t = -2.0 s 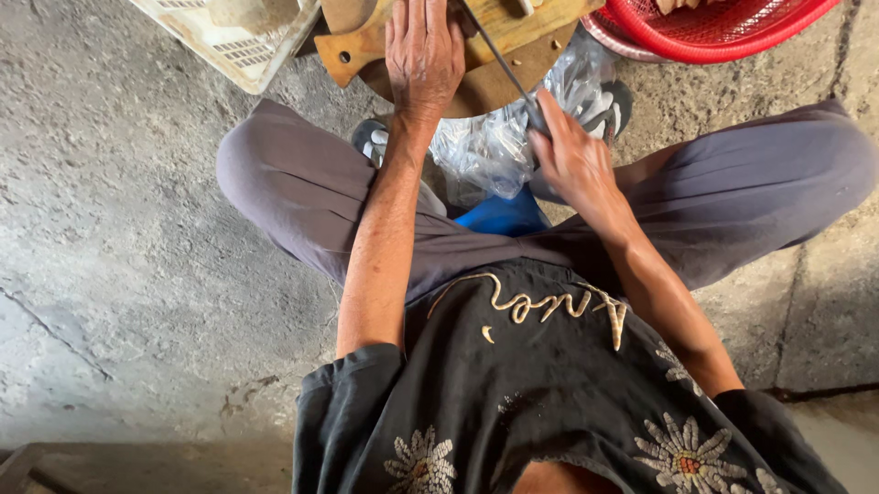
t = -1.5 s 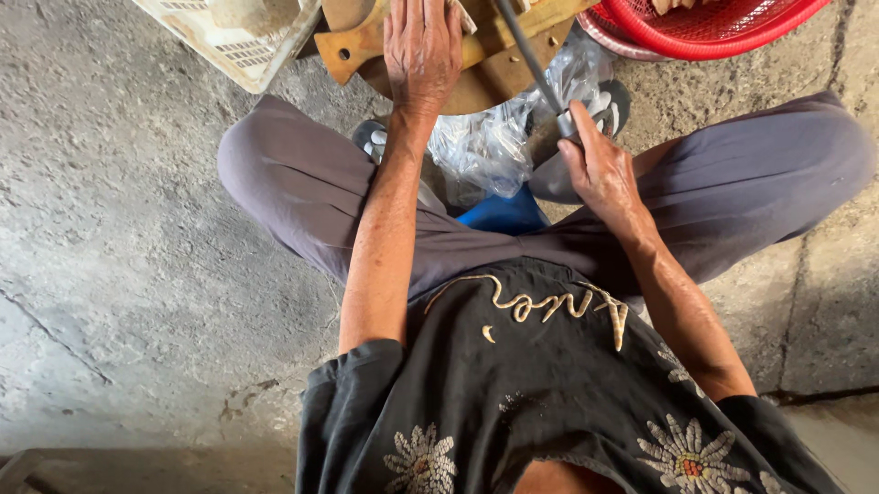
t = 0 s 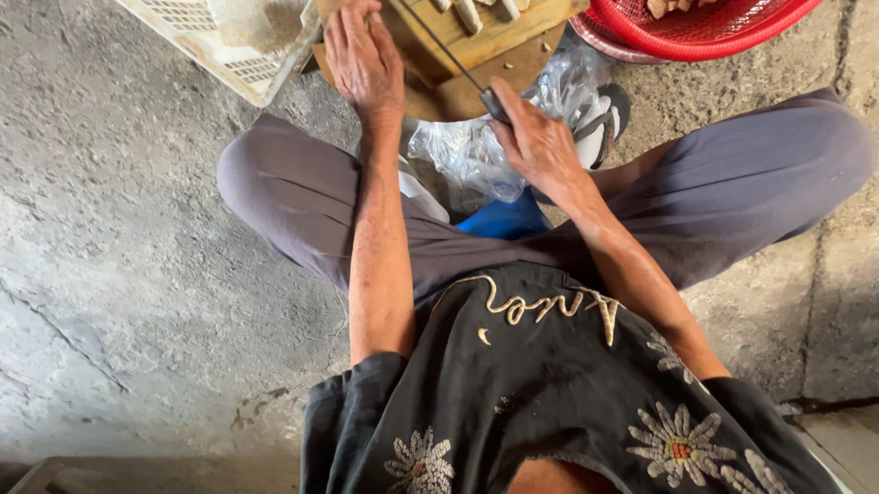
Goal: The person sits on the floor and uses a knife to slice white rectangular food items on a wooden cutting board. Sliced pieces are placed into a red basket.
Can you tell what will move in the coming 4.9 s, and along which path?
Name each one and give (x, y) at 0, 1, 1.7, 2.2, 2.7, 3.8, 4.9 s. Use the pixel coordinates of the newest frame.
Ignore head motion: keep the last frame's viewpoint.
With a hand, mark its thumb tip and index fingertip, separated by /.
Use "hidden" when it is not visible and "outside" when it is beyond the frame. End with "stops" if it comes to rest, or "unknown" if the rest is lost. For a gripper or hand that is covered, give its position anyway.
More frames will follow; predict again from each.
large kitchen knife: (442, 49) outside (506, 13) (516, 18) outside (474, 22) (566, 38)
wooden cutting board with handle: (460, 30) (485, 6) (466, 10) stops
white rectangular food slab: hidden hidden outside outside hidden (449, 2) (459, 12)
left hand: (378, 16)/(373, 6) (402, 45)/(390, 19) outside outside unknown
right hand: (500, 122)/(503, 80) (548, 97)/(567, 54) (540, 104)/(552, 61) (553, 111)/(558, 71) (539, 101)/(556, 58) (504, 97)/(512, 45) (578, 120)/(598, 81)

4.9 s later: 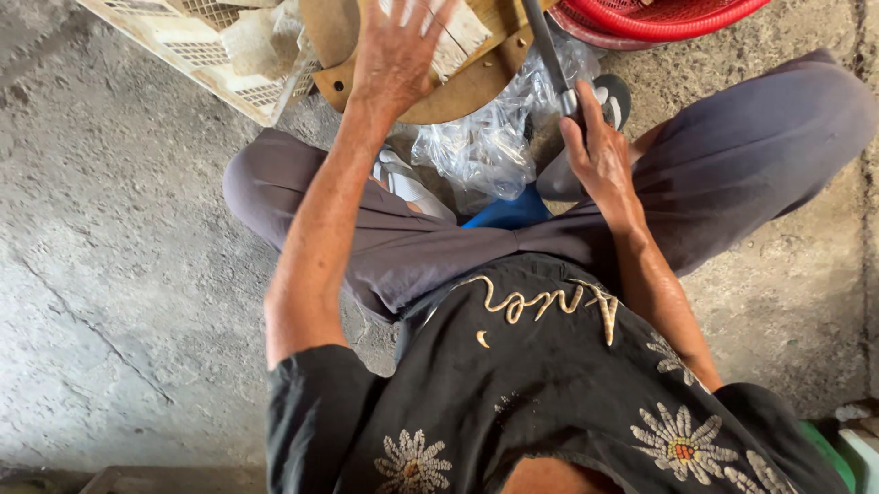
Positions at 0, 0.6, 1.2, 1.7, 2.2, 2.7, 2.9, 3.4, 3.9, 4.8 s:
large kitchen knife: (544, 44) (579, 50) (554, 63) (528, 45) (515, 39) (527, 29) (508, 31) (554, 21) (514, 37) (514, 37)
white rectangular food slab: (439, 33) (444, 25) (436, 22) (443, 0) (432, 7) stops
left hand: (414, 50)/outside (439, 52)/outside (456, 57)/outside (467, 23)/outside (456, 21)/outside (459, 20)/outside (452, 19)/outside (461, 17)/outside stops
right hand: (564, 122)/(583, 82) (586, 113)/(607, 77) (561, 125)/(579, 83) (548, 120)/(564, 77) (538, 108)/(549, 61) (548, 107)/(561, 64) (540, 111)/(551, 65) (565, 86)/(576, 46) (550, 125)/(561, 78) (548, 122)/(559, 76)

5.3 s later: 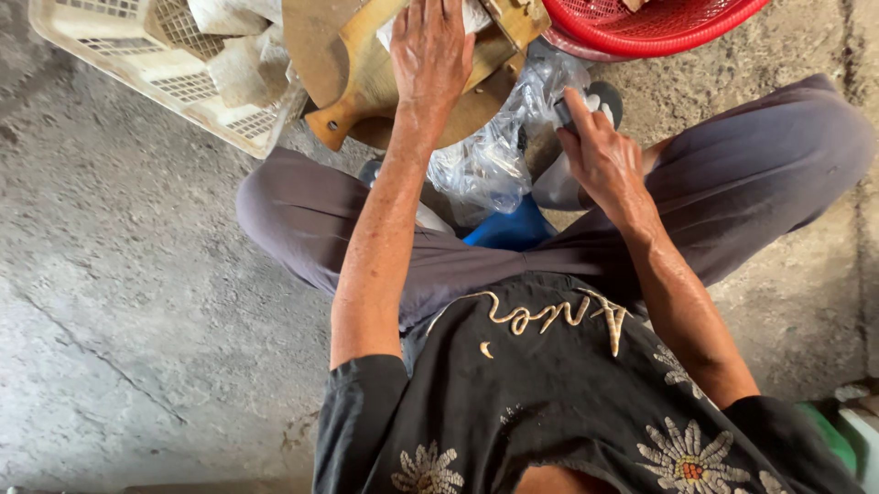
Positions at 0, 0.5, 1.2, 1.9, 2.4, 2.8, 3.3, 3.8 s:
large kitchen knife: (519, 49) (503, 43) (519, 63) (504, 48) (490, 39) (523, 54) (500, 52) (499, 59)
left hand: (469, 34)/outside (467, 37)/(448, 6) (449, 45)/outside (447, 42)/outside (451, 43)/outside stops
right hand: (558, 130)/(567, 84) (537, 115)/(544, 69) (560, 140)/(570, 95) (551, 128)/(558, 80) (537, 118)/(540, 70) (566, 139)/(573, 93) (547, 129)/(551, 82) (539, 130)/(542, 84)

